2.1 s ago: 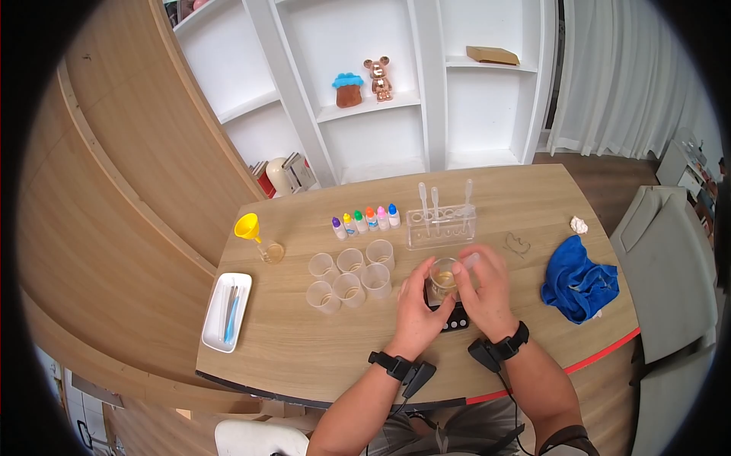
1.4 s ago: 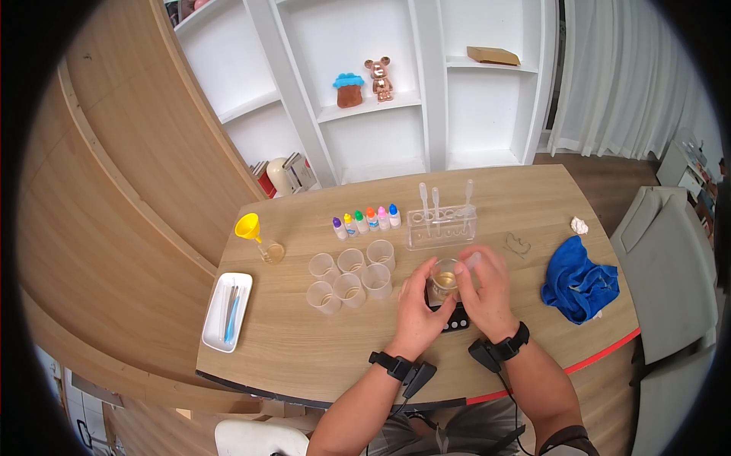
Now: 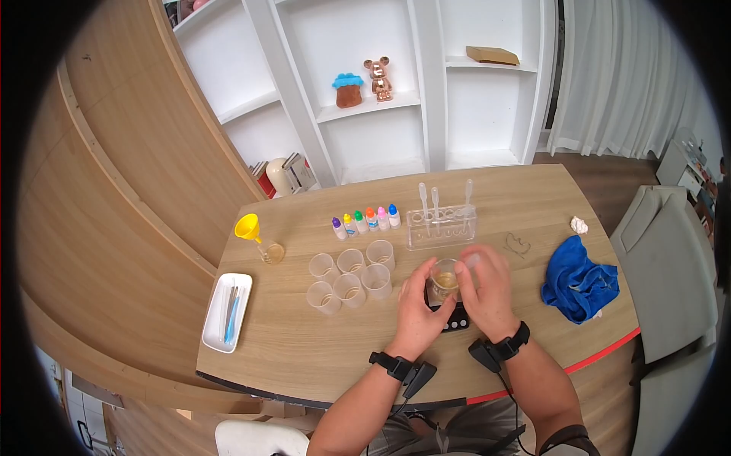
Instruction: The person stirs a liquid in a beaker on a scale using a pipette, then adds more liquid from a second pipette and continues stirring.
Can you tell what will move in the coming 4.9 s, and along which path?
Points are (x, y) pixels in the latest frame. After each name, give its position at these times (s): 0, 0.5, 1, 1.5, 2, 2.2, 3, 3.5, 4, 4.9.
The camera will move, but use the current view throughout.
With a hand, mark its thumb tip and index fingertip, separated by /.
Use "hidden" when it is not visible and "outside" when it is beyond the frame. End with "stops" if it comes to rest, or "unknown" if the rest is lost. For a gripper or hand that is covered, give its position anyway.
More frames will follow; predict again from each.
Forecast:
clear plastic pipette: (465, 267) (465, 269) (460, 272) (456, 275) (457, 274) (460, 272) (460, 272) (462, 272) (454, 277) (460, 272)
right hand: (458, 266)/(465, 263) (457, 268)/(465, 265) (452, 272)/(462, 270) (447, 276)/(456, 275) (449, 276)/(454, 274) (452, 271)/(457, 268) (454, 271)/(461, 272) (456, 269)/(459, 267) (448, 276)/(453, 274) (454, 271)/(458, 269)

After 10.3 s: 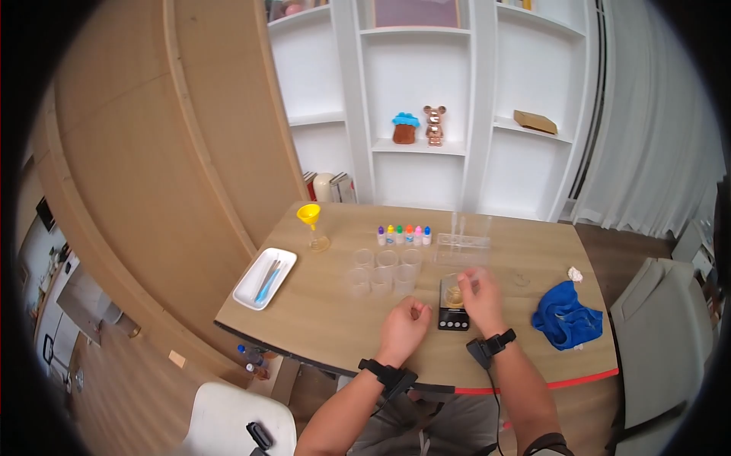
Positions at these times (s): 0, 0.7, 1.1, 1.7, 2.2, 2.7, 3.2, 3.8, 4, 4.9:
clear plastic pipette: (467, 279) (462, 291) (458, 297) (458, 310) (458, 293) stops
small black digital scale: (453, 309) (454, 310) (454, 317) (451, 327) stops
left hand: (429, 309)/(421, 310) (442, 302)/(432, 286) (448, 305)/(445, 290) (452, 323)/(436, 288) (459, 314)/(451, 287) stops
right hand: (460, 278)/(466, 277) (447, 291)/(461, 266) (441, 299)/(455, 266) (447, 319)/(456, 274) (451, 295)/(456, 291) (446, 291)/(456, 292) (457, 289)/(464, 284) (453, 288)/(460, 288) (446, 291)/(452, 292) (453, 289)/(459, 289)

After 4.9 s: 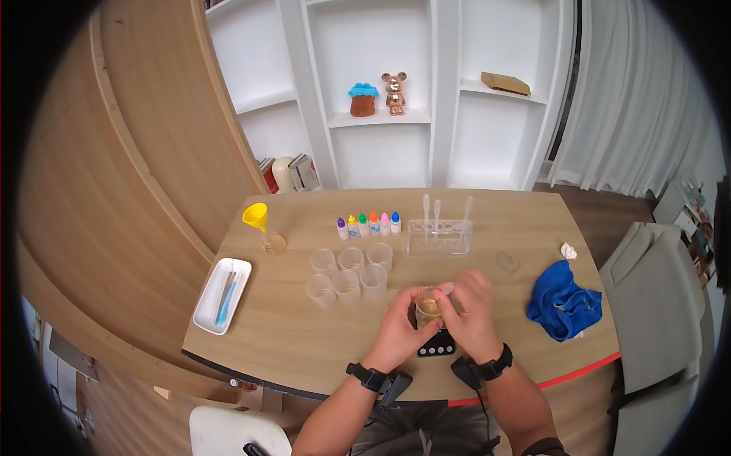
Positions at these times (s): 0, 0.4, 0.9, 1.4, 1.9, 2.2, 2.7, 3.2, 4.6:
clear plastic pipette: (442, 293) (443, 294) (446, 292) (446, 291) (450, 283) (451, 281) (454, 285) stops
small black digital scale: (434, 336) (434, 336) (434, 336) (430, 331) (431, 322) (432, 323) (435, 322) stops
left hand: (441, 320)/(428, 292) (440, 321)/(428, 292) (437, 327)/(415, 281) (430, 363)/(405, 301) (429, 349)/(413, 295) (429, 350)/(417, 295) (441, 343)/(412, 284) (442, 340)/(411, 280) (436, 336)/(416, 276)
right hand: (434, 295)/(442, 295) (435, 295)/(444, 295) (438, 294)/(446, 294) (438, 295)/(448, 289) (441, 288)/(447, 283) (443, 287)/(447, 280) (446, 286)/(449, 277) (449, 283)/(452, 276) (450, 283)/(456, 277)

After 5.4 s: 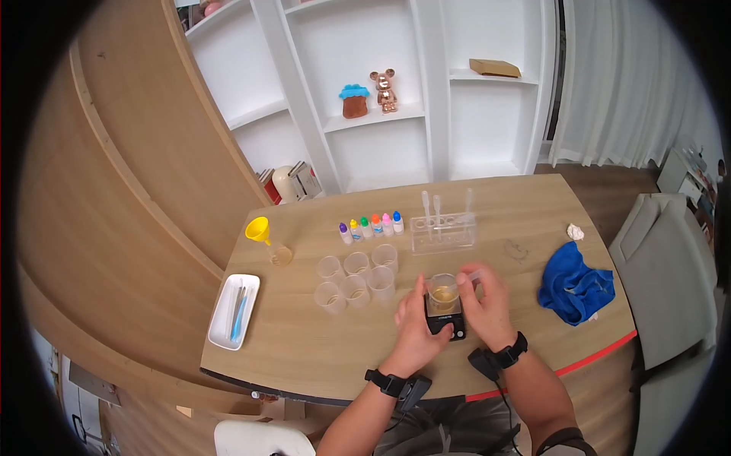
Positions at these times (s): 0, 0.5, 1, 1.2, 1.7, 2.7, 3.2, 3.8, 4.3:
right hand: (457, 278)/(462, 272) (457, 278)/(462, 274) (453, 282)/(459, 279) (454, 282)/(460, 279) (448, 290)/(456, 288) stops

